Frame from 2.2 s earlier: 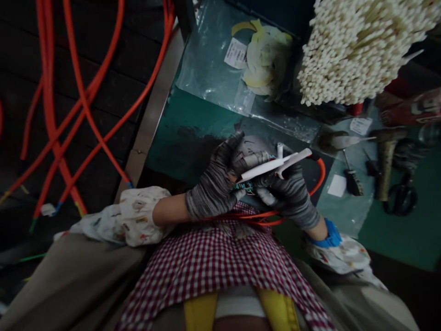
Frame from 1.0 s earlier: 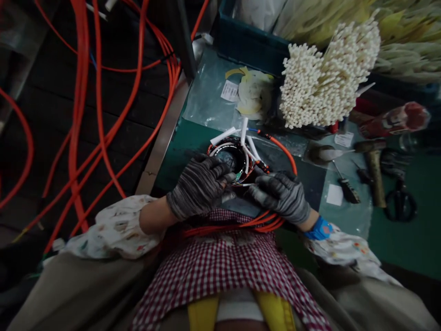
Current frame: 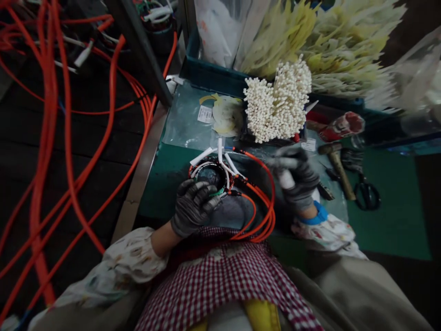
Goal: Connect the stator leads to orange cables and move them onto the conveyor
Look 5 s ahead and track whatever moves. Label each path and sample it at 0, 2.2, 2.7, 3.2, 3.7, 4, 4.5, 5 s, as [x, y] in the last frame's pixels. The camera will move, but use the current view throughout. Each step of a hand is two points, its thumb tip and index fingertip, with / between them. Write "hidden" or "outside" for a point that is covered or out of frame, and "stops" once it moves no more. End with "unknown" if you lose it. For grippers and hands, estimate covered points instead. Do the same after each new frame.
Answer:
left hand: [215, 196]/[219, 198] [217, 200]/[221, 194] [216, 200]/[220, 195] [218, 199]/[222, 196] [215, 199]/[221, 197] [216, 200]/[222, 196] [215, 199]/[222, 200] [190, 194]/[202, 198]
right hand: [271, 166]/[263, 162] [227, 212]/[228, 208] [218, 183]/[212, 186] [222, 188]/[219, 187] [223, 188]/[220, 187] [221, 202]/[220, 198] [219, 167]/[212, 171] [203, 172]/[193, 172]

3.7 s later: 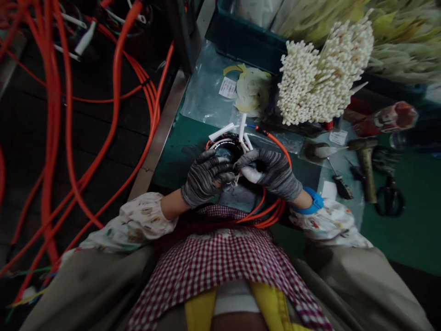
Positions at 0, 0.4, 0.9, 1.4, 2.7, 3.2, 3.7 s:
stator with white sleeves and orange cables: [227, 156] [229, 157] [224, 158] [221, 164] [223, 157] [221, 158] [218, 154]
white zip tie: [235, 179] [236, 174] [234, 168] hidden [232, 178] [231, 188] hidden
left hand: [227, 180]/[232, 179] [228, 181]/[235, 178] [227, 180]/[233, 182] [204, 170]/[215, 177] [219, 173]/[220, 170] [222, 176]/[218, 171] [218, 172]/[222, 175]
right hand: [239, 168]/[236, 167] [234, 183]/[233, 179] [237, 146]/[229, 150] [219, 151]/[208, 149] [282, 165]/[277, 166] [247, 205]/[243, 211] [215, 167]/[214, 168]

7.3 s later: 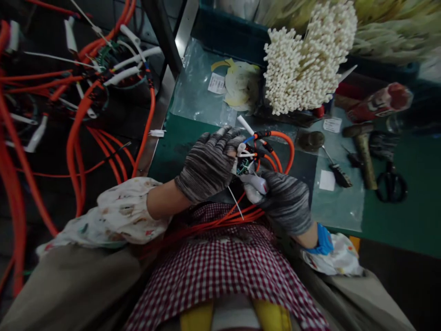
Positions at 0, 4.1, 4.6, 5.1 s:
stator with white sleeves and orange cables: [240, 164] outside outside outside
left hand: [233, 155]/[243, 137] [110, 251]/[45, 254] unknown

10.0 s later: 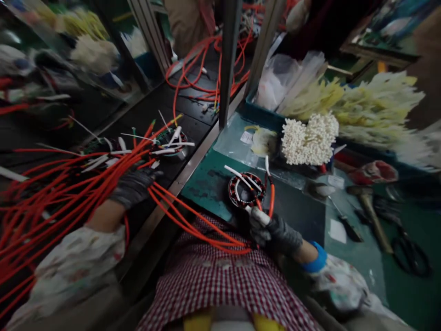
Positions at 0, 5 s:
left hand: [152, 189]/[165, 182] [333, 244]/[323, 245]

